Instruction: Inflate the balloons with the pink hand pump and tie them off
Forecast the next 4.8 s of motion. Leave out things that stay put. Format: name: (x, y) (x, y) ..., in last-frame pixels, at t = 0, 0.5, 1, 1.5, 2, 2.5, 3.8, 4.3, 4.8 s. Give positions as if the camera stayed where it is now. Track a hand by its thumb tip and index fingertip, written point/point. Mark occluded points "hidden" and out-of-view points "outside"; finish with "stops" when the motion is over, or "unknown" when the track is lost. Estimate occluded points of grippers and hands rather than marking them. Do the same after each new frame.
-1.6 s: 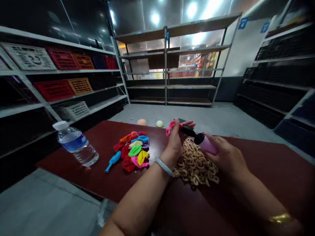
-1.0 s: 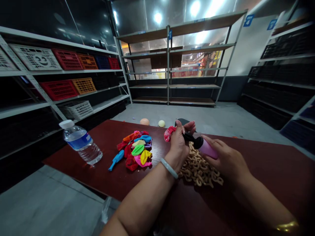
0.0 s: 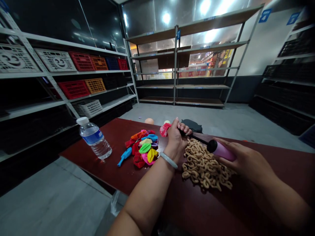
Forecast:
pink hand pump with black nozzle: (220, 149) (231, 150) (234, 149) (233, 150) (232, 151) (219, 154) (221, 155) (231, 154) (222, 157)
red Happy Birthday balloon: (165, 130) (160, 126) (166, 128) (161, 128) (168, 123) (176, 127) (176, 124) (156, 121) (174, 128)
left hand: (178, 116)/(179, 128) (174, 114)/(175, 125) (183, 118)/(182, 128) (178, 117)/(177, 127) (186, 119)/(185, 130) (199, 125)/(202, 141) (192, 122)/(197, 137) (174, 118)/(177, 128) (195, 126)/(201, 142)
right hand: (217, 156)/(215, 139) (229, 154)/(225, 139) (231, 154)/(228, 137) (232, 154)/(228, 141) (230, 156)/(225, 141) (209, 157)/(215, 145) (210, 156)/(215, 147) (218, 156)/(224, 148) (209, 158)/(214, 150)

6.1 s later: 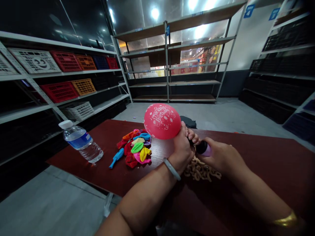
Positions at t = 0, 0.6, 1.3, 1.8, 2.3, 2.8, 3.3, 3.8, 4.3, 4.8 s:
pink hand pump with black nozzle: (207, 149) (215, 148) (213, 147) (214, 149) (210, 152) (218, 149) (214, 153) (219, 150) (215, 153) (216, 151)
red Happy Birthday balloon: (162, 121) (147, 121) (141, 116) (151, 121) (153, 123) (135, 117) (161, 123) (136, 116) (162, 124) (146, 116)
left hand: (180, 120)/(186, 134) (168, 118)/(170, 128) (162, 113)/(167, 126) (174, 118)/(179, 131) (184, 118)/(192, 139) (161, 112)/(165, 125) (188, 123)/(194, 140) (159, 112)/(163, 125) (187, 124)/(192, 139) (172, 116)/(176, 129)
right hand: (198, 152)/(203, 145) (205, 151)/(211, 144) (201, 151)/(207, 141) (203, 152)/(208, 142) (198, 152)/(203, 145) (205, 149)/(210, 143) (201, 152)/(206, 149) (206, 150)/(211, 145) (202, 151)/(208, 148) (202, 151)/(208, 145)

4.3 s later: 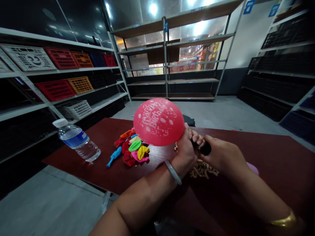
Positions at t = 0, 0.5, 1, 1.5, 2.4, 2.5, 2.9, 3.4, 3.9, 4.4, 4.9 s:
red Happy Birthday balloon: (159, 122) (143, 114) (151, 120) (156, 115) (158, 120) (159, 118) (128, 111) (155, 119) (148, 114) (139, 114) (156, 118)
left hand: (184, 121)/(189, 137) (169, 114)/(173, 127) (176, 118)/(180, 131) (181, 118)/(185, 132) (188, 122)/(194, 138) (187, 122)/(193, 138) (159, 109)/(163, 122) (182, 121)/(187, 135) (174, 116)/(179, 129) (169, 114)/(174, 127) (184, 121)/(191, 137)
right hand: (199, 149)/(206, 146) (200, 148)/(206, 143) (205, 148)/(211, 144) (198, 148)/(203, 143) (200, 149)/(206, 145) (199, 149)/(205, 145) (204, 148)/(209, 142) (203, 148)/(210, 144) (200, 148)/(206, 143) (204, 146)/(211, 142) (198, 148)/(204, 145)

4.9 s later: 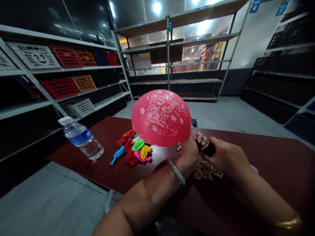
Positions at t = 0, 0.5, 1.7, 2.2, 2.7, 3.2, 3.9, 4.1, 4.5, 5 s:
pink hand pump with black nozzle: (217, 151) (223, 148) (223, 149) (226, 152) (232, 148) (274, 154) (279, 168) stops
red Happy Birthday balloon: (161, 118) (130, 111) (134, 113) (163, 119) (155, 112) (158, 108) (249, 105) (239, 101) (242, 96) (237, 83)
left hand: (189, 122)/(196, 138) (161, 109)/(165, 121) (163, 111)/(167, 122) (193, 123)/(196, 136) (183, 120)/(187, 127) (184, 117)/(193, 116) (223, 147)/(222, 153) (222, 145)/(218, 155) (219, 133)/(216, 145) (189, 114)/(190, 121)
right hand: (202, 149)/(208, 146) (208, 147)/(216, 143) (209, 149)/(215, 143) (206, 150)/(209, 139) (213, 143)/(212, 137) (240, 142)/(246, 142) unknown

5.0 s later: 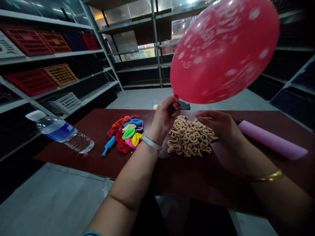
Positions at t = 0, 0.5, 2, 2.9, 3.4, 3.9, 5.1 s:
red Happy Birthday balloon: (224, 50) (148, 78) (174, 84) (196, 74) (218, 70) (197, 90) (188, 84)
tan elastic tie: hidden hidden (178, 103) (186, 106) (186, 107) (186, 106) (198, 108)
left hand: (176, 94)/(177, 102) (158, 95)/(159, 99) (180, 104)/(182, 108) (192, 107)/(185, 110) (186, 106)/(182, 107) (188, 104)/(189, 109) (198, 107)/(200, 112)
right hand: (196, 118)/(196, 117) (180, 123)/(173, 124) (175, 94)/(182, 98) (185, 108)/(181, 114) (193, 109)/(191, 110) (188, 111)/(186, 113) (199, 107)/(201, 109)

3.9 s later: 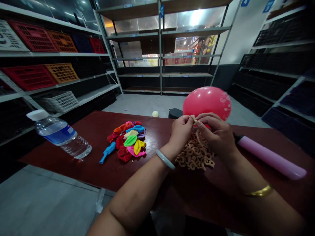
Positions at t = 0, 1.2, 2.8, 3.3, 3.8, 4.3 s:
red Happy Birthday balloon: (207, 105) (198, 98) (204, 92) (207, 88) (179, 103) (161, 113)
tan elastic tie: (194, 119) (205, 121) (220, 117) hidden hidden hidden
left hand: (195, 116)/(196, 121) (205, 121)/(207, 125) (209, 123)/(211, 129) (201, 126)/(202, 128) (200, 124)/(198, 127) (206, 127)/(210, 125)
right hand: (197, 124)/(195, 125) (206, 121)/(208, 123) (222, 115)/(220, 114) (200, 120)/(202, 126) (181, 112)/(186, 116) (158, 121)/(160, 123)

